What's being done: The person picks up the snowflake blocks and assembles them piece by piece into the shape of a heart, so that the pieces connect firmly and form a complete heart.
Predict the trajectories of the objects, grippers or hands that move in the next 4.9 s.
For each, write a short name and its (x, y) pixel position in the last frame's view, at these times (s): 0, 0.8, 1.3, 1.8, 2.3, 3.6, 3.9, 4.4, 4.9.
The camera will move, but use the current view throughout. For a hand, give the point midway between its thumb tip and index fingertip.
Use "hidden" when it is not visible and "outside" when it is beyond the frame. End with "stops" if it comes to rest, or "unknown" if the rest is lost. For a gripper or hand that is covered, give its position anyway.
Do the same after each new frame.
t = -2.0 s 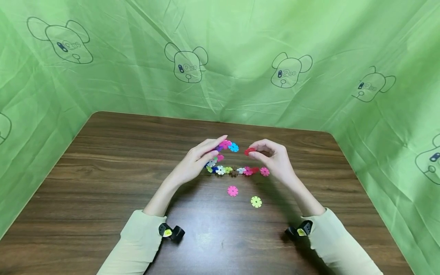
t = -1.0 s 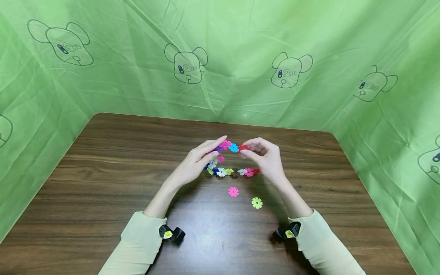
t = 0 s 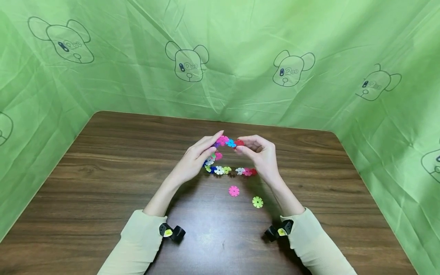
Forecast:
yellow snowflake block: (257, 202) (257, 202) (257, 202) (257, 202) (259, 201) (250, 151) stops
right hand: (238, 143) (247, 161) (251, 180) (254, 203) (257, 202) (248, 152) (249, 149) (246, 150) (245, 151)

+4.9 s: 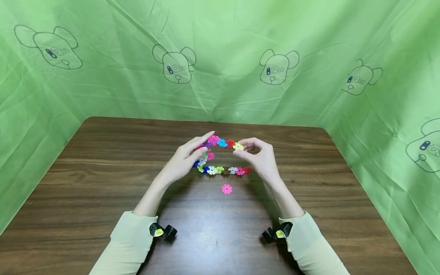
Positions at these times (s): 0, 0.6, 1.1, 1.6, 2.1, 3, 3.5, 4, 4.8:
red snowflake block: (230, 144) (229, 145) (227, 147) (226, 147) (224, 146) (224, 145) (222, 144) stops
yellow snowflake block: (238, 147) (237, 147) (235, 148) (234, 148) (232, 147) (232, 146) (230, 145) stops
left hand: (209, 140) (212, 142) (216, 145) (216, 146) (214, 144) (213, 144) (212, 143) stops
right hand: (235, 148) (233, 149) (232, 149) (231, 149) (230, 147) (230, 147) (231, 145) (234, 156) (223, 189)

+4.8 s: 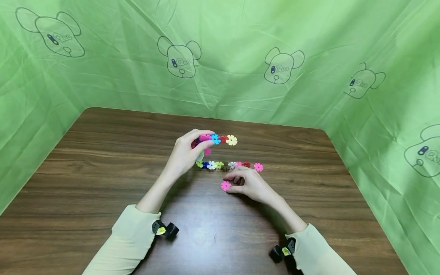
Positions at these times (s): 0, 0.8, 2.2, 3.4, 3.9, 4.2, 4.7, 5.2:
pink snowflake block: (225, 186) (229, 183) (244, 145) (243, 146) (242, 143) (242, 142) (240, 141) (239, 140)
right hand: (224, 186) (227, 183) (245, 143) (242, 146) (243, 143) (243, 142) (244, 142) (253, 152)

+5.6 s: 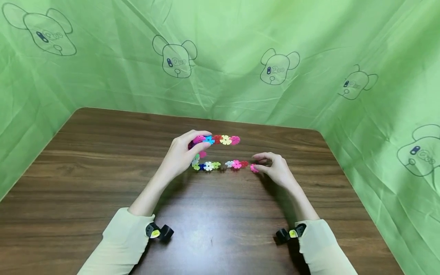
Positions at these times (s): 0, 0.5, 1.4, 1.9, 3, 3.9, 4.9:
pink snowflake block: (254, 168) (254, 167) (257, 157) (251, 144) (246, 143) stops
right hand: (252, 162) (252, 168) (255, 154) (249, 144) (243, 142) stops

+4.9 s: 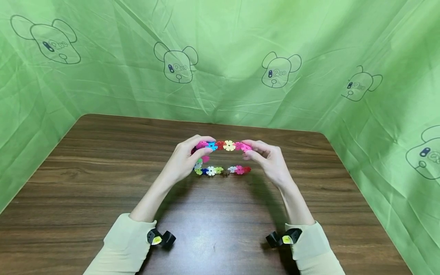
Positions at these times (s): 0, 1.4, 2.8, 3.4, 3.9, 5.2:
multicolored snowflake block chain: (208, 160) (205, 158) (214, 154) (225, 158) (235, 164) (230, 175)
red snowflake block: (220, 145) (214, 139) (212, 131) (220, 141) (221, 154) hidden
yellow snowflake block: (229, 145) (223, 138) (221, 126) (228, 135) (227, 148) (219, 160)
pink snowflake block: (239, 146) (234, 139) (229, 122) (236, 131) (232, 141) (223, 154)
pink snowflake block: (246, 148) (242, 140) (238, 119) (244, 127) (238, 135) (228, 146)
left hand: (213, 146) (206, 139) (203, 134) (213, 145) (218, 161) (225, 155)
right hand: (243, 148) (246, 146) (253, 139) (258, 136) (255, 138) (242, 142)

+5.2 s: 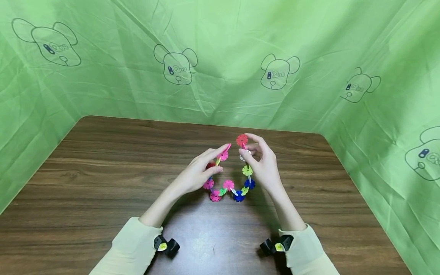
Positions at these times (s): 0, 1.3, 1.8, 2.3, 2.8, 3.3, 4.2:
multicolored snowflake block chain: (229, 176) (227, 172) (227, 175) (227, 174) (222, 166) stops
yellow snowflake block: (218, 161) (218, 157) (217, 158) (217, 158) (210, 151) stops
pink snowflake block: (223, 155) (225, 152) (224, 153) (223, 153) (215, 145) stops
pink snowflake block: (228, 147) (232, 146) (230, 149) (229, 148) (221, 140) stops
left hand: (224, 156) (225, 154) (225, 155) (224, 155) (217, 147) (213, 146) (210, 156)
right hand: (241, 143) (238, 144) (237, 145) (236, 146) (233, 154) stops

